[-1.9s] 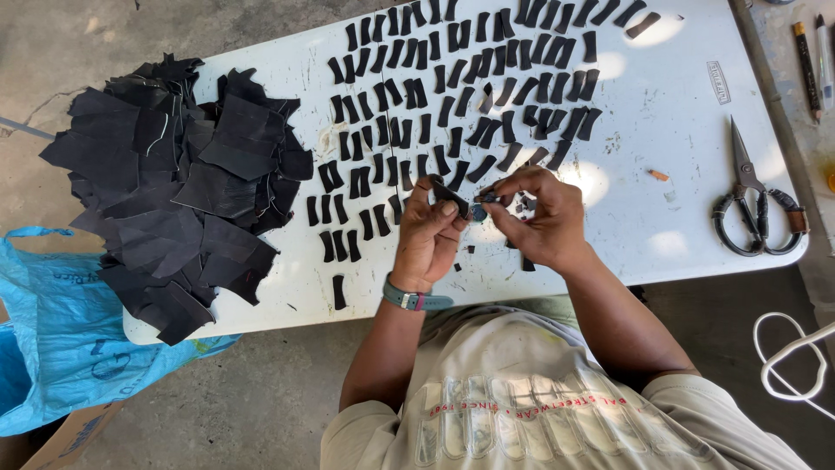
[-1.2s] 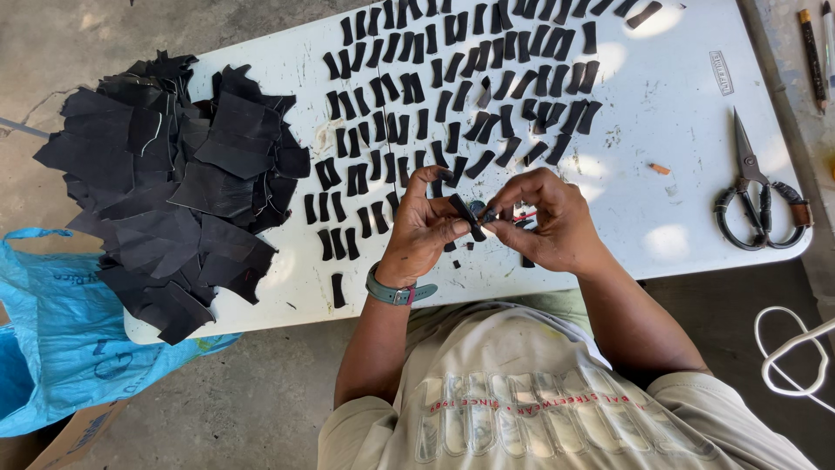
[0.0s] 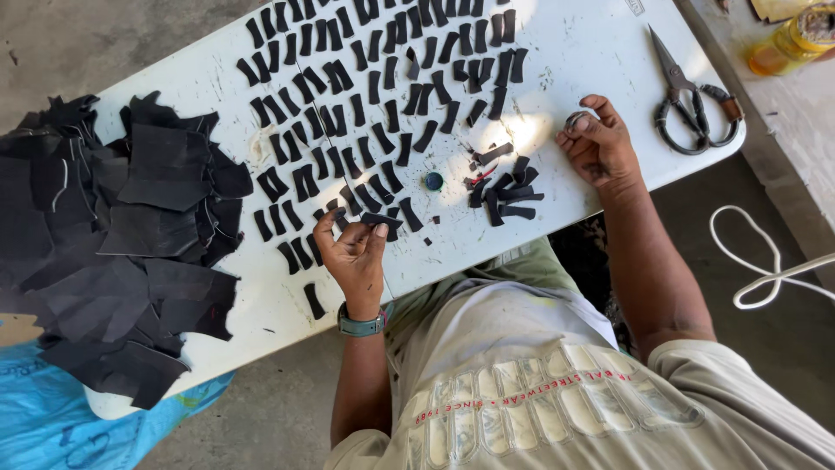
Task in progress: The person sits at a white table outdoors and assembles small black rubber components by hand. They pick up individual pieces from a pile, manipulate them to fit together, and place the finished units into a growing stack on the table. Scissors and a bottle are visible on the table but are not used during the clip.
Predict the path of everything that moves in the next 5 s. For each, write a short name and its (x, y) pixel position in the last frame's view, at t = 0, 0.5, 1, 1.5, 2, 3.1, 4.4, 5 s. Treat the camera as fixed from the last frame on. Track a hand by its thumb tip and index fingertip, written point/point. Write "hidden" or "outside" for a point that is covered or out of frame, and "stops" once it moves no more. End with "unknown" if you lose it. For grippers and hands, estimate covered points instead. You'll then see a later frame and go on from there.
black rubber strip: (381, 223) (411, 221) (535, 166) (580, 157) (499, 203) (441, 202) (392, 186) (398, 188)
small dark applicator pad: (575, 123) (590, 128) (576, 144) (575, 157) (571, 140) (565, 120) (427, 169) (424, 195)
left hand: (382, 228)/(342, 211) (409, 230)/(373, 208) (540, 177)/(514, 152) (577, 166)/(554, 134) (497, 213)/(473, 183) (444, 217)/(420, 185) (393, 199)/(375, 175) (395, 197)/(377, 173)
right hand: (580, 119)/(588, 102) (593, 125)/(598, 109) (579, 147)/(577, 133) (577, 161)/(576, 146) (573, 143)/(576, 128) (567, 121)/(572, 114) (431, 175)/(442, 147) (429, 203)/(439, 173)

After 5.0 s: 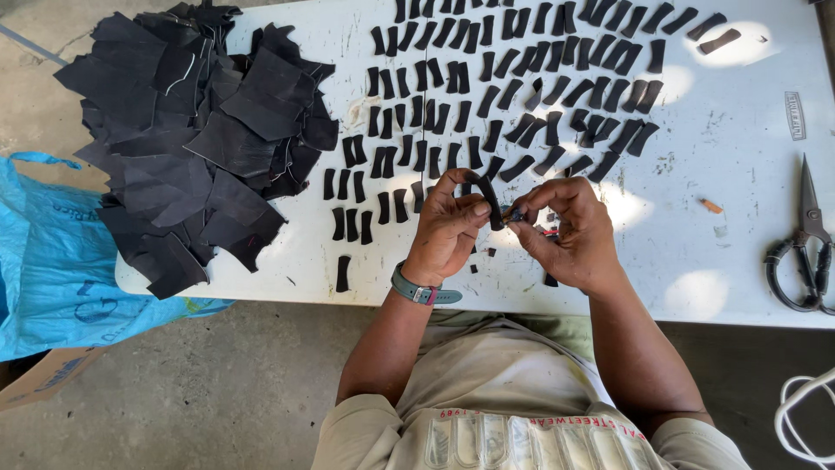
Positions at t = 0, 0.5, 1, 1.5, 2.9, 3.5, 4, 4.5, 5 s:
black rubber strip: (489, 200) (512, 228) (502, 215) (502, 202) (685, 93) (724, 72) stops
small dark applicator pad: (515, 215) (546, 186) (528, 212) (536, 202) (822, 66) (834, 55) (826, 58) (779, 49) (756, 125)
left hand: (483, 207)/(474, 178) (504, 230)/(498, 195) (494, 217)/(487, 189) (499, 201)/(499, 195) (696, 82)/(686, 37) (740, 61)/(749, 16) (753, 34)/(762, 15) (697, 120)/(694, 113) (651, 319)/(628, 308)
right hand: (516, 226)/(541, 200) (545, 198)/(568, 173) (527, 226)/(547, 197) (534, 212)/(563, 195) (819, 69)/outside (832, 61)/outside (827, 59)/outside (777, 52)/(800, 51) (752, 132)/(773, 128)

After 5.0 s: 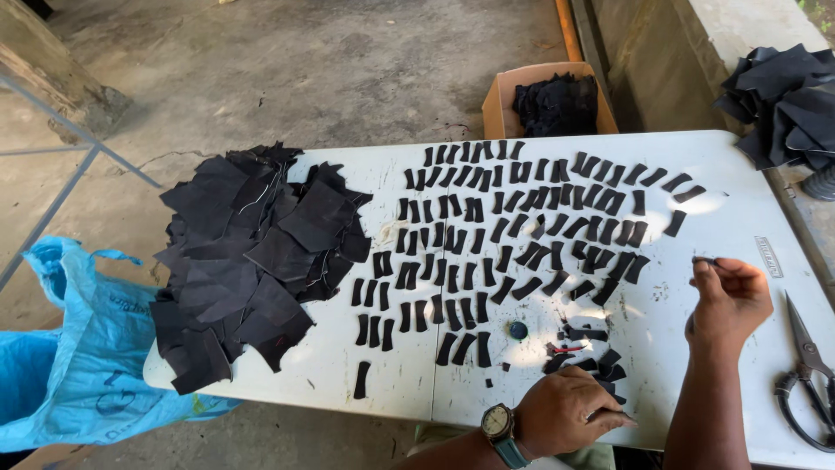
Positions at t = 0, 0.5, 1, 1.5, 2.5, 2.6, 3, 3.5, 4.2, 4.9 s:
small dark applicator pad: (703, 261) (693, 288) (674, 310) (681, 301) (654, 347) (643, 347) (642, 328) (642, 333) (659, 318) (662, 316)
left hand: (625, 428)/(606, 417) (612, 419)/(597, 403) (608, 396)/(618, 357) (620, 403)/(611, 396) (590, 393)/(605, 385) (589, 388)/(602, 381) (570, 390)/(567, 389) (580, 330)/(576, 331) (586, 353)/(601, 342) (596, 363)/(606, 347)
right hand: (701, 267)/(717, 265) (693, 295)/(709, 295) (674, 314)/(686, 315) (681, 307)/(695, 315) (656, 355)/(669, 357) (645, 350)/(657, 353) (642, 331)/(654, 333) (645, 336)/(656, 337) (662, 322)/(675, 326) (662, 319)/(675, 315)

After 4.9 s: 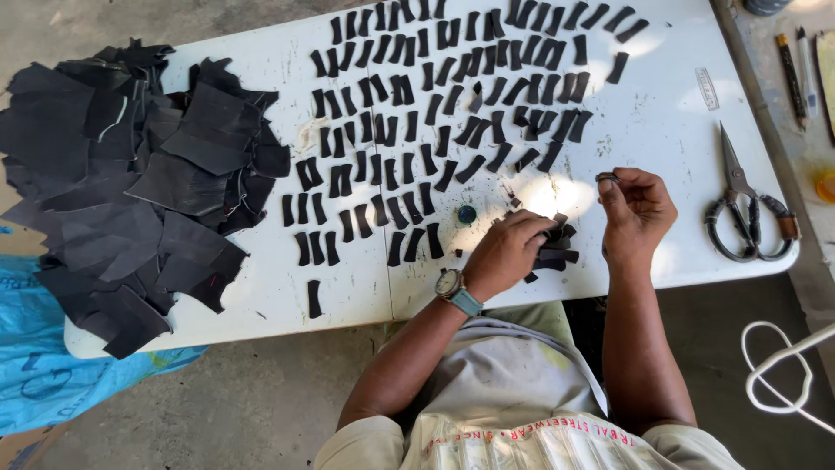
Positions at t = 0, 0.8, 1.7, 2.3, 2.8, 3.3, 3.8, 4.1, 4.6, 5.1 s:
small dark applicator pad: (605, 178) (593, 196) (538, 184) (590, 174) (583, 174) stops
small heap of black rubber strips: (555, 245) (539, 235) (579, 222) stops
bunch of red and black scraps: (507, 215) (507, 215) (507, 215) (507, 215) (507, 215) (489, 222) (480, 239) hidden hidden hidden
left hand: (543, 240)/(552, 222) (530, 271)/(529, 222) (470, 268)/(476, 256) (498, 205)/(496, 194) (469, 196)/(474, 158) (460, 215)/(464, 171) (451, 223)/(450, 173) (438, 238)/(428, 182) (431, 218)/(427, 185) (461, 215)/(459, 193)
right hand: (605, 180)/(618, 173) (592, 200)/(603, 194) (542, 189)/(548, 180) (589, 174)/(591, 167) (525, 224)/(526, 195) (487, 228)/(494, 185) (474, 250)/(487, 204) (447, 282)/(451, 233) (430, 314)/(419, 273) (491, 290)/(478, 270)

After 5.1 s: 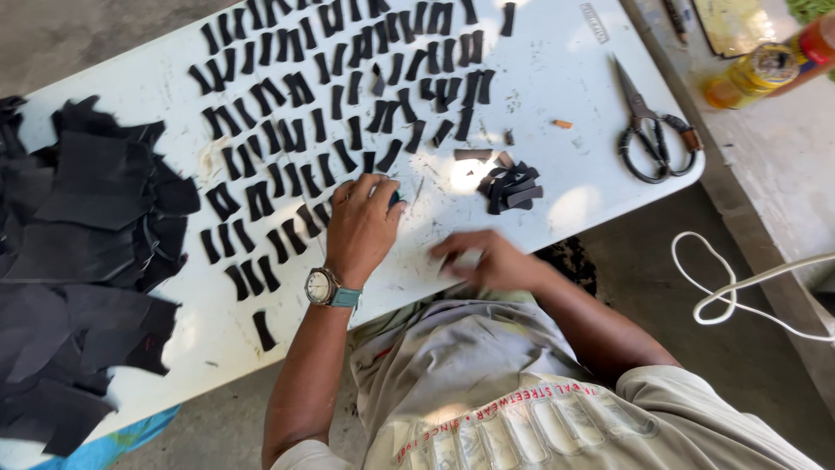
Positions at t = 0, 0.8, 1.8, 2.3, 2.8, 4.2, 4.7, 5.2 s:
small dark applicator pad: (509, 137) (512, 138) (546, 123) (579, 126) (575, 137) (451, 194) stops
blue bottle cap: (394, 197) (392, 200) (435, 203) (457, 205) stops
left hand: (404, 205)/(396, 184) (405, 213)/(386, 168) (462, 204)/(471, 182) (550, 257)/(560, 251) (526, 212)/(527, 210) (409, 207)/(403, 191) (412, 204)/(400, 192) (406, 203)/(396, 191)
right hand: (452, 273)/(434, 256) (512, 145)/(512, 131) (544, 127)/(554, 117) (579, 129)/(590, 122) (574, 139)/(577, 127) (458, 196)/(452, 189) stops

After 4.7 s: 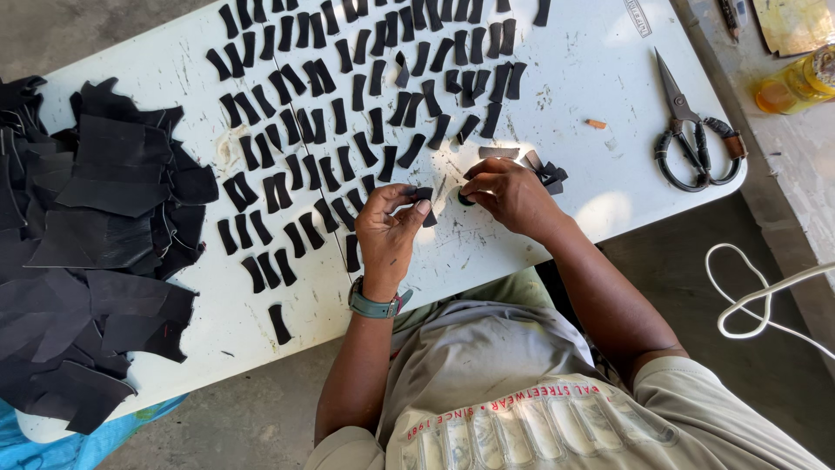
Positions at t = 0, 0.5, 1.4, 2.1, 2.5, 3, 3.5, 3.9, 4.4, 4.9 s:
small dark applicator pad: (465, 195) (467, 194) (485, 178) (492, 180) (496, 174) (481, 199) (477, 204) (476, 204) (488, 188) (475, 215)
black rubber strip: (421, 201) (417, 200) (462, 192) (451, 187) (446, 192) (421, 199) (431, 201) (432, 199) (433, 188) (444, 194)
left hand: (425, 203)/(414, 189) (420, 201)/(410, 189) (459, 196)/(441, 183) (450, 192)/(428, 182) (444, 191)/(431, 184) (418, 209)/(407, 184) (428, 209)/(420, 194) (429, 211)/(420, 188) (429, 207)/(418, 178) (438, 213)/(426, 177)
right hand: (470, 198)/(465, 193) (474, 196)/(469, 191) (492, 190)/(508, 151) (497, 192)/(512, 161) (499, 187)/(501, 166) (482, 205)/(479, 198) (485, 206)/(479, 200) (487, 209)/(480, 200) (497, 196)/(494, 184) (481, 228)/(496, 200)

